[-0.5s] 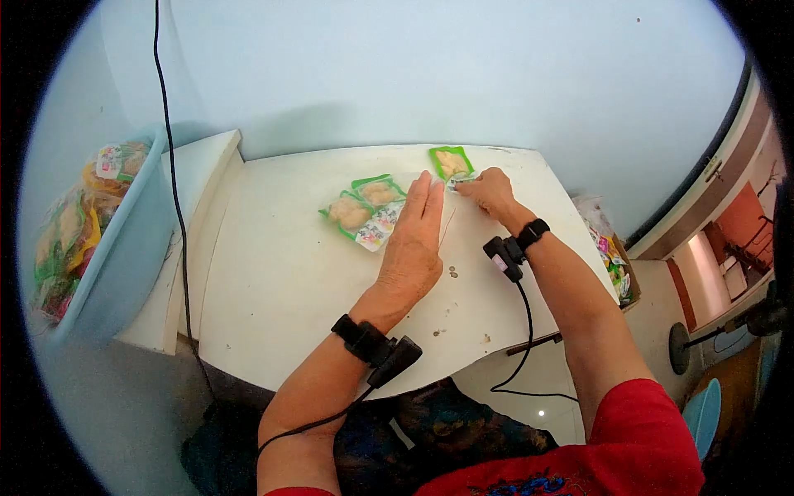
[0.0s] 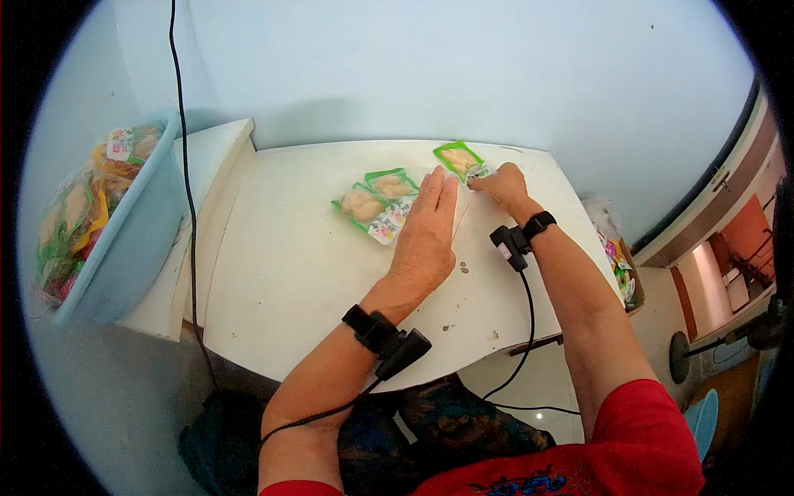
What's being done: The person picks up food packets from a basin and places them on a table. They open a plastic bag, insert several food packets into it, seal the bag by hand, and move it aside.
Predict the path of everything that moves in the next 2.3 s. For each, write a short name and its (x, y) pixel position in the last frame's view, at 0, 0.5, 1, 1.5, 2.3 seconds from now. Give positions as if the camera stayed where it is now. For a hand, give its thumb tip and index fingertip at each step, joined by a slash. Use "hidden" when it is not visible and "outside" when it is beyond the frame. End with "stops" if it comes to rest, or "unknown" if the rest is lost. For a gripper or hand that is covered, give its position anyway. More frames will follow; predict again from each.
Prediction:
bright green-edged food packet: (463, 162) (526, 207) (480, 231) (413, 189) (435, 181)
left hand: (432, 231)/(450, 179) (433, 231)/(447, 178) (432, 227)/(451, 176) (441, 232)/(458, 181) (448, 241)/(488, 190)
right hand: (473, 182)/(491, 186) (553, 218)/(547, 206) (504, 237)/(488, 223) (441, 194)/(427, 192) (455, 185)/(448, 190)

